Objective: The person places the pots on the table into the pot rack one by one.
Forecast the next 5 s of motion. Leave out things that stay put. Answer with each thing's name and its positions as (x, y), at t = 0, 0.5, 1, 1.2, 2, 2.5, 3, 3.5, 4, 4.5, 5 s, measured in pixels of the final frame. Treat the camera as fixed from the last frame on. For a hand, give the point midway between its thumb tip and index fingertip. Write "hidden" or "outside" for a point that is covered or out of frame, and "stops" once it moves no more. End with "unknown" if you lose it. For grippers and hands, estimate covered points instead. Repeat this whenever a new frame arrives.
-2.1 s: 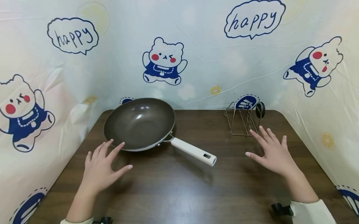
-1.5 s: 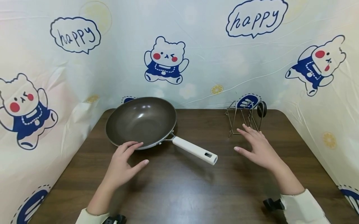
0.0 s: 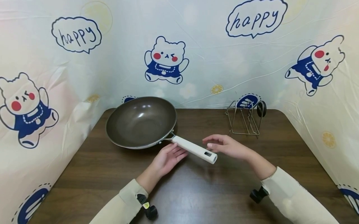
white wok with dark interior: (142, 123) (143, 123) (142, 123) (142, 123) (149, 109) (163, 103) (177, 97) (187, 94) (199, 89) (214, 87) (228, 80)
left hand: (174, 143) (177, 138) (181, 141) (180, 142) (184, 148) (188, 152) (194, 153) (201, 152) (209, 151) (216, 152) (222, 147)
right hand: (201, 144) (196, 151) (199, 155) (199, 156) (197, 169) (196, 177) (197, 179) (202, 178) (208, 176) (213, 177) (219, 172)

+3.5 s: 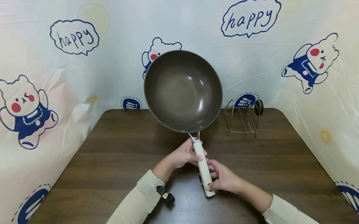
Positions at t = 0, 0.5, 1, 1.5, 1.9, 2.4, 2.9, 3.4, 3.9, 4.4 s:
white wok with dark interior: (183, 93) (196, 89) (209, 87) (223, 79) (236, 83) (248, 81) (255, 75) (260, 75) (271, 68) (274, 70)
left hand: (198, 152) (206, 150) (213, 151) (218, 145) (222, 146) (230, 144) (234, 141) (235, 141) (239, 138) (241, 139)
right hand: (199, 177) (205, 174) (210, 176) (216, 171) (216, 172) (217, 168) (218, 165) (219, 165) (223, 162) (224, 160)

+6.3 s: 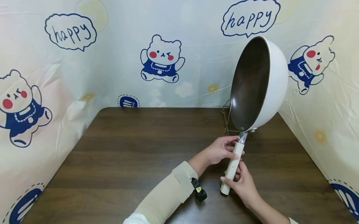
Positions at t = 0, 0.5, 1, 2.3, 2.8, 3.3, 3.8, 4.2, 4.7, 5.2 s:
white wok with dark interior: (258, 86) (251, 88) (248, 91) (241, 97) (240, 97) stops
left hand: (236, 148) (236, 150) (235, 152) (235, 155) (232, 154) (232, 153) (232, 154) (233, 156) (232, 152) (231, 153)
right hand: (221, 171) (222, 173) (223, 175) (224, 180) (226, 176) (226, 174) (227, 175) (228, 178) (227, 173) (226, 174)

